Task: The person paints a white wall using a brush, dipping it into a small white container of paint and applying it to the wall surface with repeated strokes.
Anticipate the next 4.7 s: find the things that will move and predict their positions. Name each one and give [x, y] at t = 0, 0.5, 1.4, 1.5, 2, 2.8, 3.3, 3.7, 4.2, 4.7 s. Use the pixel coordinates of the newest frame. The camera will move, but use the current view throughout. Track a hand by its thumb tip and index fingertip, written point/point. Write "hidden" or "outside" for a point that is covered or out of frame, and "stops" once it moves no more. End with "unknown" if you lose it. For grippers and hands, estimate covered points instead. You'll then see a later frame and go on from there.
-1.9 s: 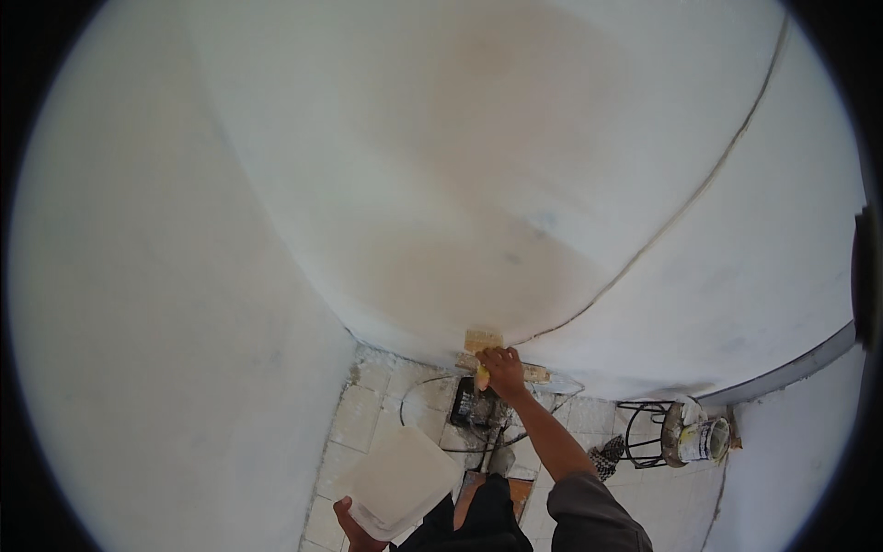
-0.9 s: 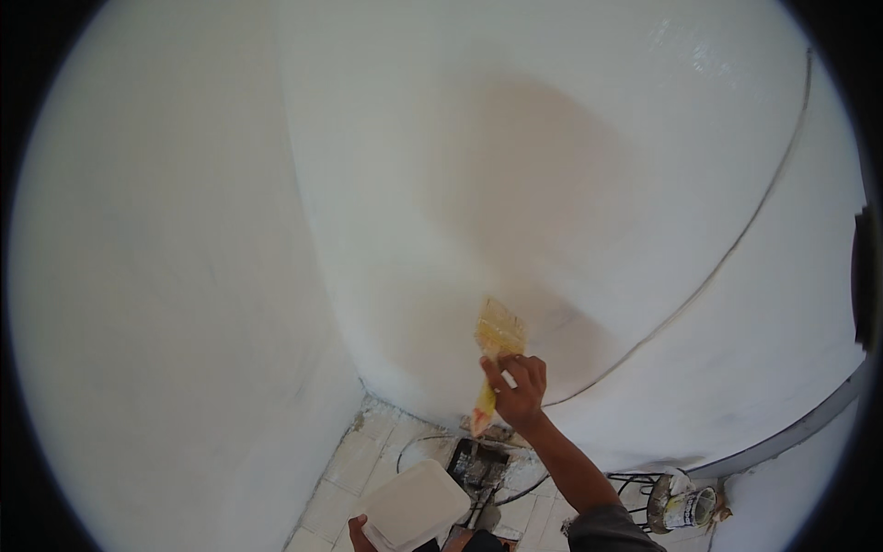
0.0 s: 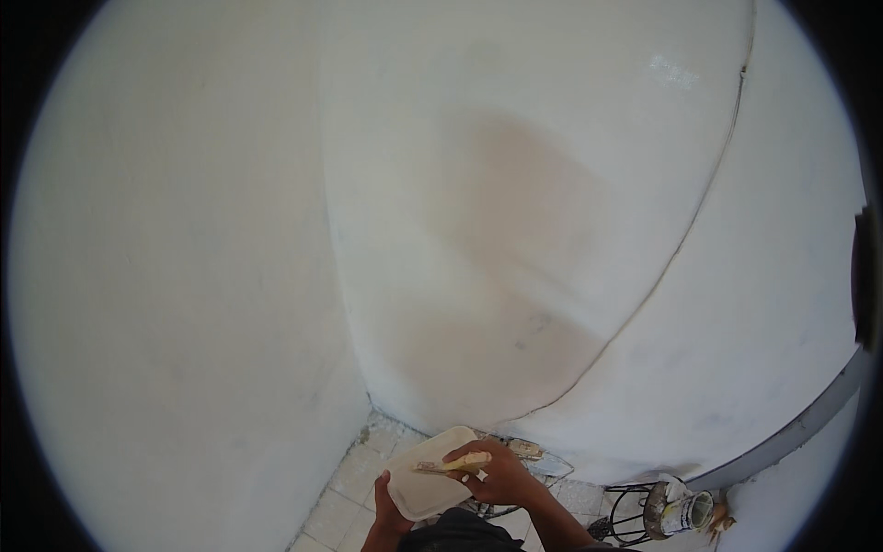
yellow-handled paintbrush: [453, 466] [454, 458] [455, 381] [454, 371] [535, 153] [548, 13] [464, 121] [424, 169] outside [501, 193]
small white paint container: [430, 473] [442, 470] [394, 412] [390, 408] [385, 409] [368, 416] [370, 413] [364, 423] [358, 432] [357, 422]
left hand: [387, 471]/[420, 460] [398, 466]/[431, 458] [350, 403]/[381, 396] [351, 397]/[381, 390] [333, 400]/[367, 395] [318, 408]/[352, 403] [322, 402]/[355, 401] [316, 414]/[348, 409] [309, 426]/[341, 419] [314, 421]/[344, 413]
right hand: [456, 476]/[451, 462] [459, 469]/[453, 458] [474, 375]/[470, 375] [473, 368]/[468, 365] [537, 160]/[549, 146] [543, 35]/[543, 17] [471, 135]/[478, 133] [429, 192]/[412, 175] outside [513, 210]/[499, 187]

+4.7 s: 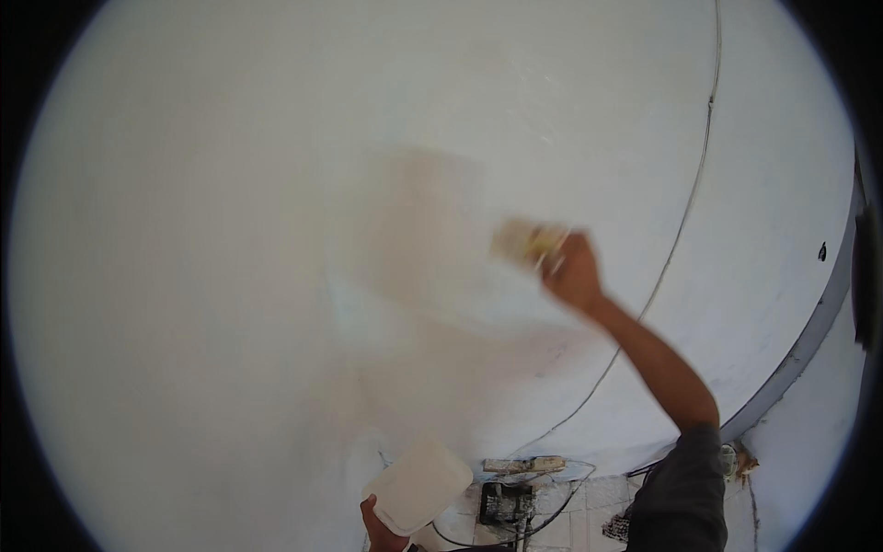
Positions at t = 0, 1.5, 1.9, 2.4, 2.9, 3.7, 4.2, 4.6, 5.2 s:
yellow-handled paintbrush: [534, 243] [540, 267] [531, 239] [664, 6] [479, 156] [447, 548] outside [485, 548] [486, 533]
small white paint container: [419, 487] [425, 490] [429, 489] [427, 488] [435, 498] outside outside outside outside
left hand: [378, 499]/[398, 482] [374, 500]/[397, 481] [376, 495]/[404, 484] [375, 498]/[402, 488] [381, 508]/[408, 495] outside outside outside outside/[405, 551]
right hand: [546, 257]/[533, 238] [549, 285]/[543, 264] [536, 256]/[531, 241] [666, 9]/[677, 10] [505, 178]/[496, 165] [447, 547]/[455, 537] outside outside/[493, 541] [506, 528]/[498, 524]

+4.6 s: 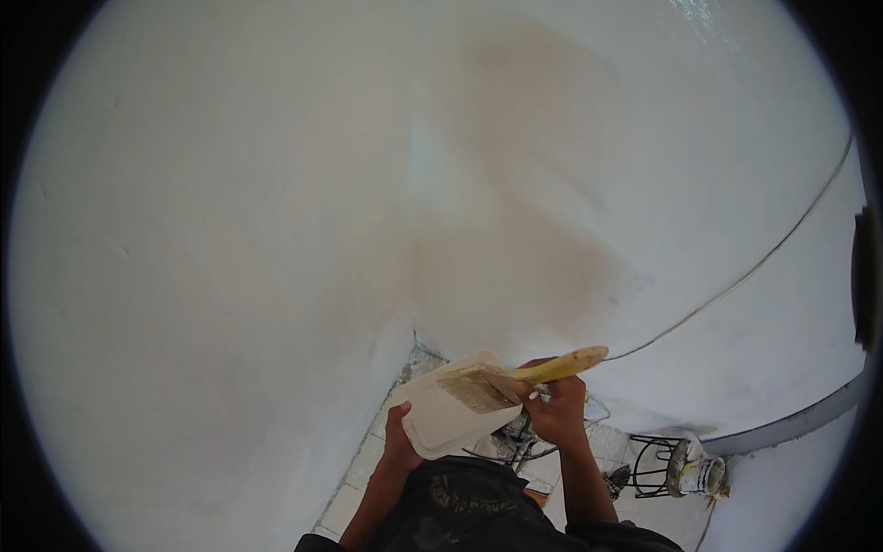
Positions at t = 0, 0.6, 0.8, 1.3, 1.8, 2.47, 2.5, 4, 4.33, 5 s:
yellow-handled paintbrush: [515, 378] [515, 370] [527, 288] outside [585, 44] [671, 74] [683, 59] [820, 140] hidden hidden
small white paint container: [457, 407] [446, 397] [448, 347] [461, 328] [498, 301] [604, 264] [609, 263] [748, 282] [742, 294] [786, 308]
left hand: [406, 403]/[435, 390] [394, 397]/[423, 379] [393, 347]/[423, 334] [410, 327]/[438, 318] [456, 307]/[474, 302] [576, 268]/[580, 268] [582, 268]/[585, 267] [750, 288]/[738, 287] [745, 306]/[730, 303] [793, 322]/[780, 311]
right hand: [517, 384]/[525, 372] [537, 368]/[529, 363] [551, 289]/[538, 285] outside [589, 59]/[590, 46] [680, 80]/[677, 74] [688, 71]/[686, 66] [821, 150]/[821, 147] unknown

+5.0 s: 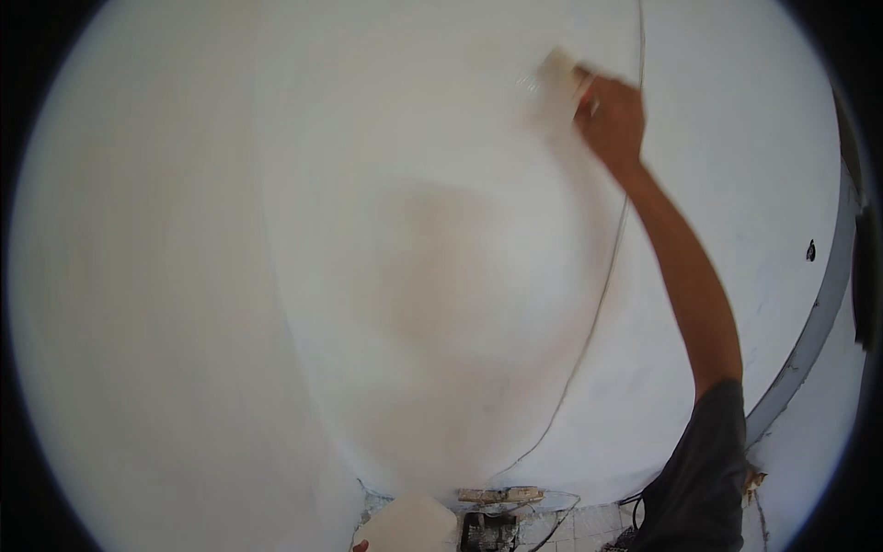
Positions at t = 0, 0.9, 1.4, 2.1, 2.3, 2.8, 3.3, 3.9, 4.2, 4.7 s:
yellow-handled paintbrush: [570, 76] [247, 522] [222, 515] [240, 508] [246, 505] [200, 412] [186, 396] [155, 342] [191, 413] [166, 360]
small white paint container: [408, 526] [276, 539] [245, 529] [234, 522] [232, 518] [215, 503] [194, 502] stops
left hand: outside/[387, 531] [242, 527]/[272, 528] [215, 518]/[241, 520] [206, 510]/[230, 511] [204, 509]/[227, 508] [189, 499]/[208, 498] [170, 500]/[189, 499] stops
right hand: [583, 101]/[579, 78] [259, 533]/[249, 525] [224, 522]/[221, 514] [242, 514]/[247, 506] [248, 506]/[257, 500] [198, 416]/[207, 405] [187, 406]/[181, 398] [158, 350]/[151, 340] [194, 419]/[190, 414] [170, 371]/[160, 363]

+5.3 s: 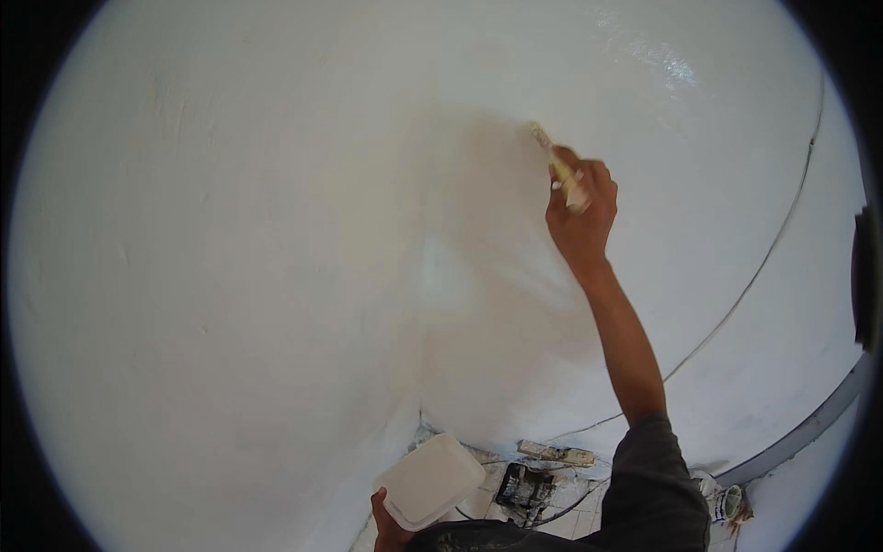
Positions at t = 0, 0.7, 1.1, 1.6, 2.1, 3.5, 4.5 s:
yellow-handled paintbrush: [557, 161] [583, 219] [510, 374] [529, 414] [469, 458] [522, 456] [542, 456]
small white paint container: [432, 482] [433, 480] [436, 480] [447, 477] [449, 474] [462, 475] [473, 475]
left hand: [380, 489]/[405, 474] [381, 486]/[407, 471] [387, 485]/[416, 470] [399, 475]/[424, 463] [414, 471]/[440, 459] [413, 466]/[445, 458] [425, 468]/[450, 459]
right hand: [549, 192]/[548, 165] [584, 244]/[573, 217] [508, 388]/[500, 377] [535, 414]/[536, 403] [482, 466]/[475, 455] [509, 468]/[512, 452] [543, 467]/[559, 454]

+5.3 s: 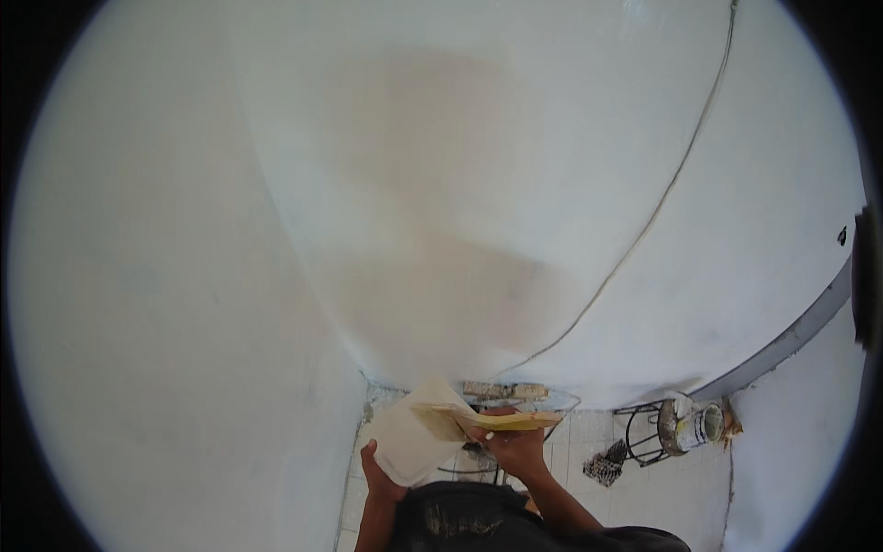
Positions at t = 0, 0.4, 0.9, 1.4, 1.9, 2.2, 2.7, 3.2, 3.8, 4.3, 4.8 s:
yellow-handled paintbrush: [476, 421] [490, 392] [557, 241] [428, 323] [527, 134] [435, 313] [630, 134] [464, 307] [466, 247] [527, 90] [425, 328]
small white paint container: [417, 433] [425, 430] [414, 432] [371, 448] [358, 442] [363, 440] [357, 442] [365, 440] [365, 441] [357, 447] [356, 451]
left hand: [369, 440]/[395, 421] [373, 440]/[399, 419] [362, 443]/[389, 423] [320, 464]/[347, 443] [314, 454]/[340, 437] [313, 452]/[337, 434] [308, 453]/[334, 435] [314, 446]/[342, 430] [315, 449]/[344, 431] [307, 458]/[334, 439] [307, 461]/[333, 443]
right hand: [474, 431]/[480, 419] [501, 395]/[501, 383] [550, 257]/[566, 235] [433, 338]/[420, 328] [532, 170]/[524, 135] [439, 331]/[427, 319] [626, 150]/[634, 128] [470, 323]/[459, 306] [464, 267]/[459, 252] [544, 107]/[536, 75] [427, 343]/[419, 331]

